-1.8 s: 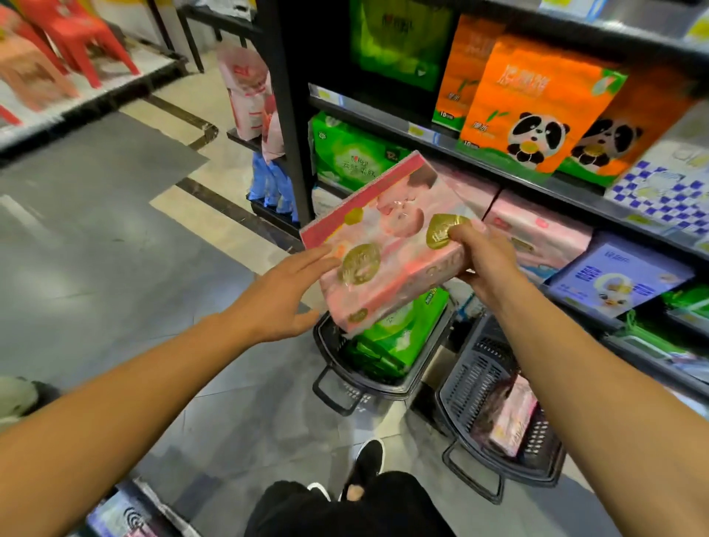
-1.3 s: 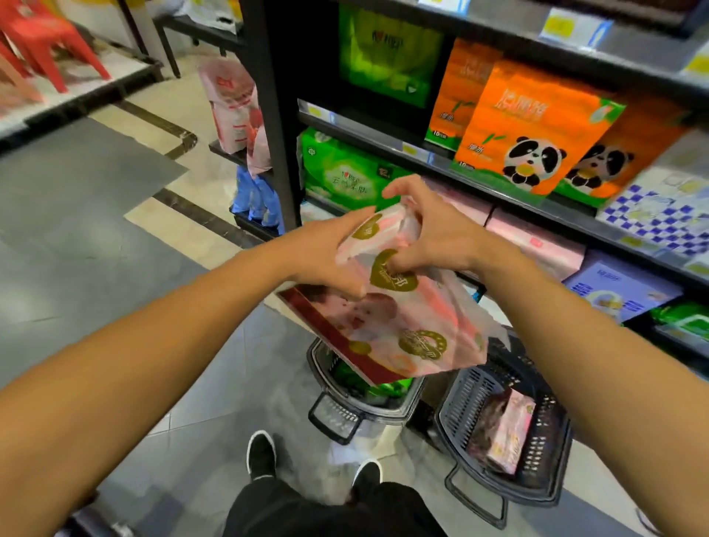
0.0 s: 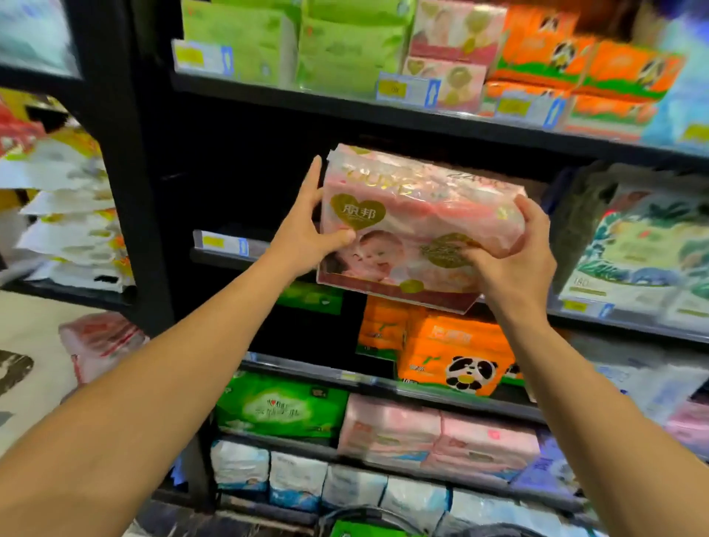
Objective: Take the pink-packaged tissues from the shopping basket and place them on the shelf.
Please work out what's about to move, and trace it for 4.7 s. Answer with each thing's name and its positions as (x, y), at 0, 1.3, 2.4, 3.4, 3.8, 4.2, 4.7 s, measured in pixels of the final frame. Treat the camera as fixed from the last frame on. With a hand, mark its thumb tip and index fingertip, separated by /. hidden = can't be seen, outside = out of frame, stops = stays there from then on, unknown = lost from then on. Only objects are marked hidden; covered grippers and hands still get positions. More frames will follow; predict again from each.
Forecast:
pink tissue pack with baby picture: (415, 233) (398, 202) (397, 193) (396, 280) hidden hidden hidden
left hand: (355, 232)/(323, 163) (372, 204)/(361, 161) (374, 190)/(360, 161) outside/(389, 514) outside outside outside
right hand: (464, 245)/(516, 197) (425, 215)/(451, 225) (421, 211)/(447, 207) outside outside outside outside

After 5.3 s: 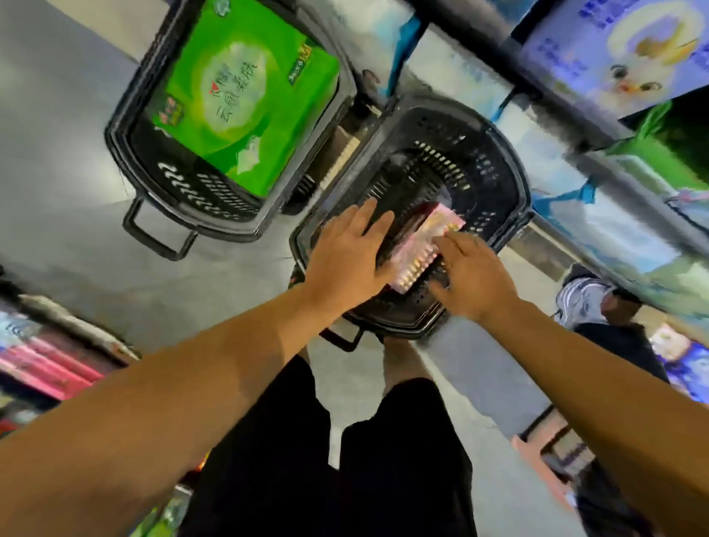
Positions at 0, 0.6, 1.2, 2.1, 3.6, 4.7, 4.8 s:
pink tissue pack with baby picture: (423, 247) (419, 246) (417, 234) (292, 232) hidden hidden hidden
left hand: (395, 260)/(383, 216) (401, 274)/(387, 249) (410, 274)/(387, 234) (82, 466)/(11, 306) unknown
right hand: (432, 290)/(440, 244) (426, 258)/(411, 235) (418, 236)/(419, 239) unknown

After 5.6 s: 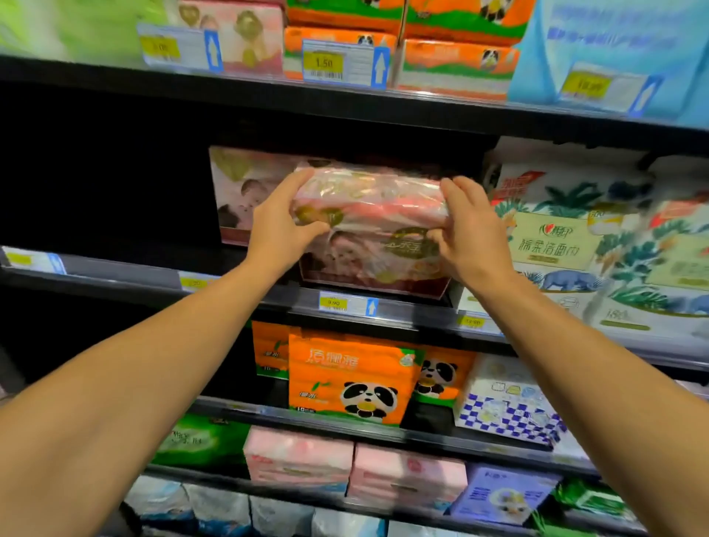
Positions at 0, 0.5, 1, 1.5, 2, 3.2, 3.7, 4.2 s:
pink tissue pack with baby picture: (253, 194) (253, 194) (253, 194) (270, 197) (264, 198) (268, 198) (276, 199) (249, 199)
pink tissue pack with baby picture: (373, 233) (394, 228) (394, 223) (396, 224) (392, 214) (402, 214) (403, 213) (375, 216)
left hand: (327, 225)/(312, 175) (357, 205)/(339, 171) (358, 204)/(337, 160) (294, 189)/(297, 152) (289, 198)/(287, 150) (305, 217)/(277, 156) (313, 220)/(288, 161) (277, 258)/(274, 205)
right hand: (435, 231)/(446, 185) (419, 250)/(429, 199) (406, 258)/(410, 210) (390, 259)/(388, 213) (377, 238)/(370, 185) (404, 230)/(405, 192) (383, 246)/(395, 202) (331, 269)/(354, 218)

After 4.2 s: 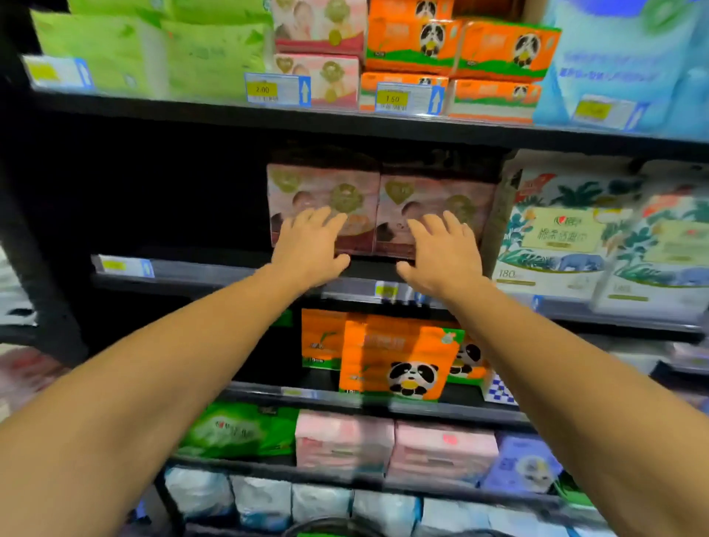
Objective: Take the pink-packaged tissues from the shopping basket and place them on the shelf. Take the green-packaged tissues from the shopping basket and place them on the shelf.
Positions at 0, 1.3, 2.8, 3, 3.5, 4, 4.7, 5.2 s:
left hand: (348, 254)/(341, 211) outside outside outside outside outside outside outside
right hand: (397, 260)/(412, 219) outside outside outside outside outside outside outside

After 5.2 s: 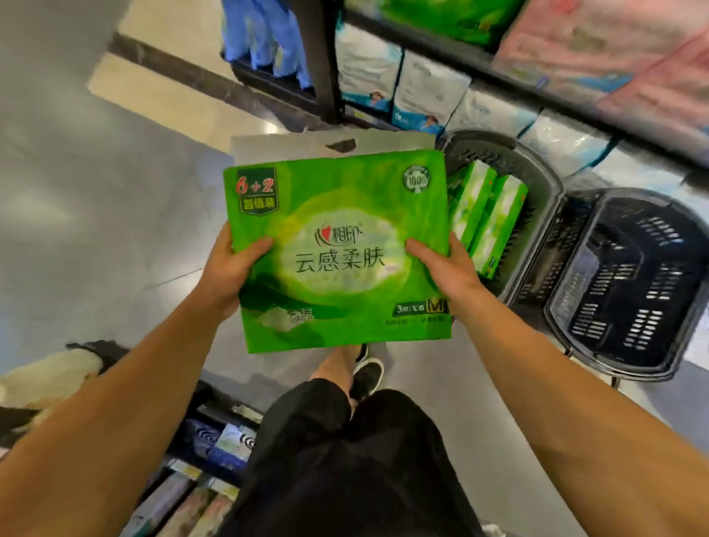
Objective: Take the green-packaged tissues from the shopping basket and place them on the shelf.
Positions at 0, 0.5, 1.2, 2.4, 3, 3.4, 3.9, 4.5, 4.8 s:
large green tissue pack: (341, 250) (381, 322) (396, 151) hidden hidden hidden hidden hidden hidden
left hand: (271, 241)/(264, 221) (267, 290)/(157, 161) (223, 149)/outside unknown
right hand: (408, 242)/(427, 228) (498, 260)/(568, 209) (554, 168)/outside unknown

